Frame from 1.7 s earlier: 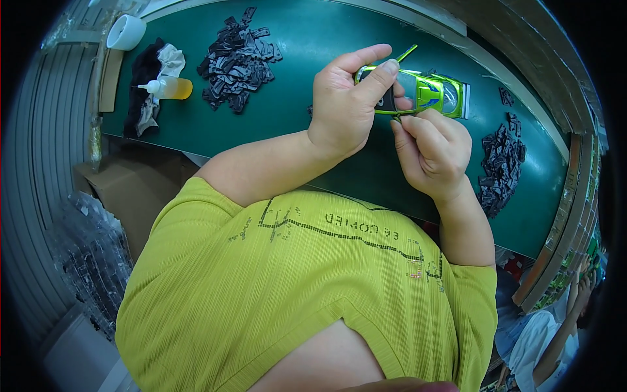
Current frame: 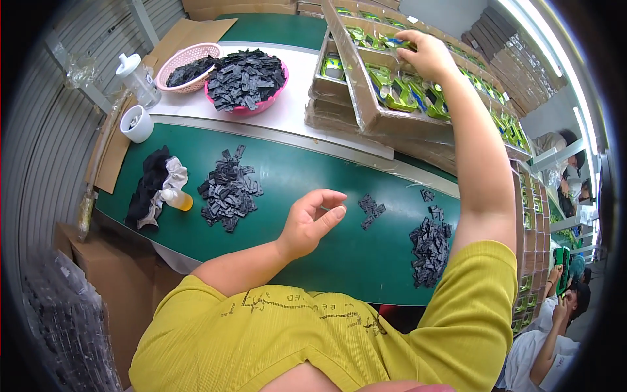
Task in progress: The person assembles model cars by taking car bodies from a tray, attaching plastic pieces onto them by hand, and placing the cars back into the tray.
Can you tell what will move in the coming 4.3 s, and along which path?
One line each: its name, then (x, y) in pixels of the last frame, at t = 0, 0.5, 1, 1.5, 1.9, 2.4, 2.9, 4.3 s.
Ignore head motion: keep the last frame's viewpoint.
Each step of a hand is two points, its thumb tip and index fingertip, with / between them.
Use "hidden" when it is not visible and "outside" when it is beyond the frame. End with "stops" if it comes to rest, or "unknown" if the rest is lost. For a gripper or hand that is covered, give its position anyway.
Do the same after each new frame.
green model car body: hidden (416, 51) (498, 74) (365, 256) (351, 242) (342, 240) (339, 239) (343, 253)
small black plastic piece: hidden hidden hidden hidden (382, 214) (346, 230) (344, 229) hidden
left hand: (339, 213)/(343, 199) (342, 218)/(347, 206) (345, 211)/(342, 191) (342, 258)/(358, 236) (340, 244)/(339, 224) (334, 231)/(338, 222) (333, 231)/(336, 221) (339, 241)/(332, 238)
right hand: (401, 48)/(400, 38) (416, 58)/(430, 60) (528, 83)/(496, 69) (386, 216)/(384, 212) (390, 217)/(391, 211) (359, 236)/(357, 230) (354, 233)/(354, 231) (354, 244)/(360, 241)

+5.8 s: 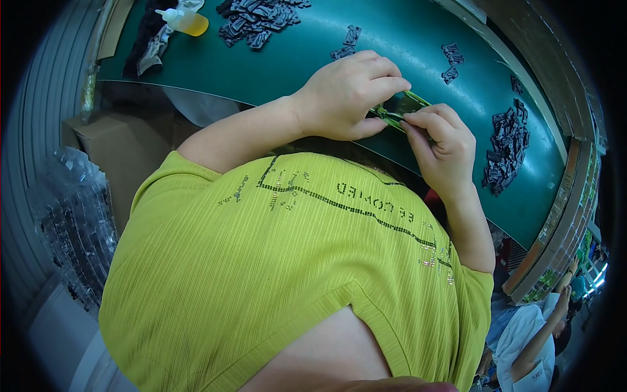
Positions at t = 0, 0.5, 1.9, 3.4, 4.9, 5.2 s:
green model car body: (398, 110) (399, 110) (403, 103) (428, 105) (427, 104) (437, 85)
left hand: (381, 118)/(409, 89) (379, 118)/(409, 90) (384, 114)/(390, 111) (431, 40)/(438, 57) (438, 52)/(436, 60) (420, 26)/(431, 43)
right hand: (408, 124)/(411, 116) (412, 131)/(406, 123) (402, 125)/(409, 121) (449, 78)/(450, 68) (438, 81)/(440, 72) (464, 61)/(459, 50)

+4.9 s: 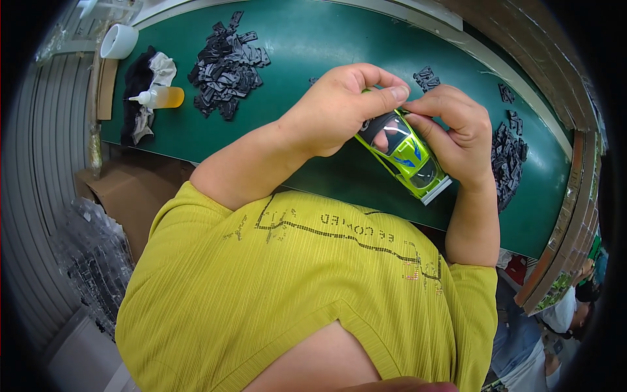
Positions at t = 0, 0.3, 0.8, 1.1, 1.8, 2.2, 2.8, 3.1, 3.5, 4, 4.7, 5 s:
green model car body: (400, 149) (410, 124) (393, 73) (396, 77) (398, 71) (397, 78) (405, 79) (409, 87) (393, 108) (403, 94) hidden hidden
left hand: (404, 89)/(407, 94) (382, 61)/(399, 76) (355, 35)/(369, 42) (353, 30)/(364, 33) (343, 24)/(362, 28) (350, 33)/(365, 38) (352, 35)/(371, 42) (361, 35)/(384, 47) (386, 60)/(392, 72) (366, 37)/(379, 53) (372, 60)/(386, 56) (373, 60)/(387, 60)
right hand: (410, 119)/(411, 110) (438, 88)/(430, 76) (400, 110)/(404, 96) (380, 122)/(389, 116) (383, 121)/(392, 118) (381, 114)/(383, 111) (388, 122)/(398, 119) (400, 129)/(409, 121) (386, 141)/(403, 64) (408, 127)/(443, 64) unknown

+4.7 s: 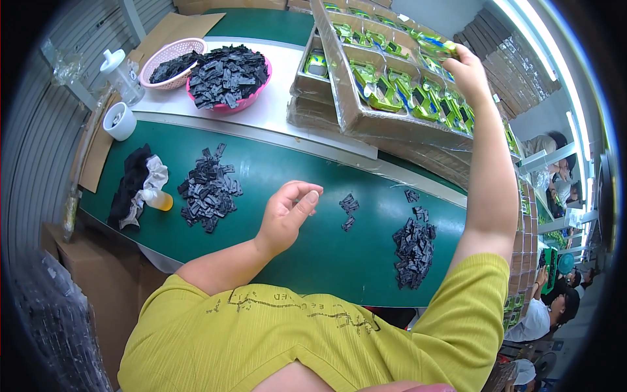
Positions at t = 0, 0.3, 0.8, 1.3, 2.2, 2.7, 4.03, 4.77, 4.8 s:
green model car body: (435, 45) (433, 64) hidden hidden hidden hidden hidden hidden hidden
green model car body: hidden hidden hidden hidden (469, 175) (336, 254) (323, 246) stops
cardboard tray of car bodies: (411, 80) (411, 80) (418, 88) (390, 88) (453, 156) stops
small black plastic piece: hidden hidden hidden hidden hidden (348, 220) (327, 236) stops
left hand: (311, 196)/(320, 190) (312, 195)/(320, 193) (319, 195)/(326, 196) (321, 199)/(326, 202) (341, 224)/(334, 184) (319, 263)/(334, 238) (316, 236)/(320, 227) stops
right hand: (444, 60)/(440, 49) (448, 59)/(449, 52) (434, 104)/(438, 119) (428, 83)/(429, 87) (501, 182)/(473, 159) (353, 217)/(362, 212) (338, 241)/(337, 236) stops

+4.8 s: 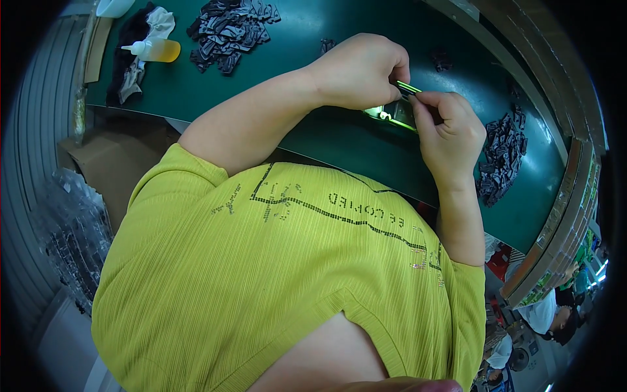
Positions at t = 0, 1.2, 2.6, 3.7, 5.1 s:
green model car body: (397, 107) (400, 120) (313, 118) (313, 118) (323, 120)
small black plastic piece: hidden hidden (348, 89) (309, 126) hidden
left hand: (394, 93)/(396, 82) (392, 95)/(394, 88) (298, 131)/(301, 89) (303, 131)/(311, 90) (309, 135)/(308, 133)
right hand: (418, 101)/(421, 98) (413, 109)/(421, 109) (352, 105)/(354, 88) (334, 134)/(322, 124) (329, 143)/(334, 140)

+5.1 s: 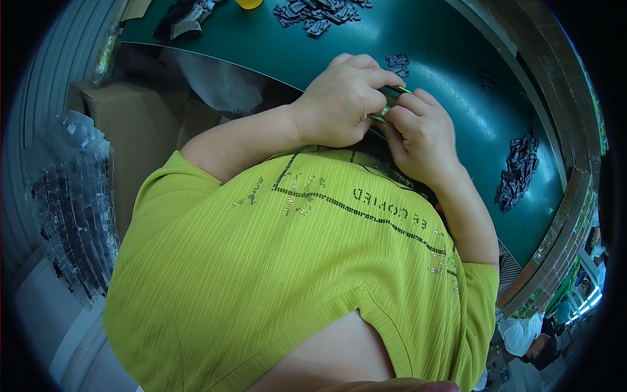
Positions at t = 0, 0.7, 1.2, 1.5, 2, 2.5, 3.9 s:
green model car body: (388, 106) (421, 120) (414, 156) (420, 157) (416, 166) (423, 158) (433, 92)
left hand: (371, 116)/(372, 114) (420, 92)/(431, 119) (424, 108)/(428, 116) (425, 110)/(431, 110) (419, 106)/(431, 118) (423, 102)/(430, 120) (413, 45)/(418, 54)
right hand: (388, 128)/(395, 125) (475, 104)/(456, 108) (430, 135)/(430, 115) (430, 125)/(429, 112) (440, 132)/(439, 120) (427, 126)/(425, 116) (420, 132)/(428, 133)

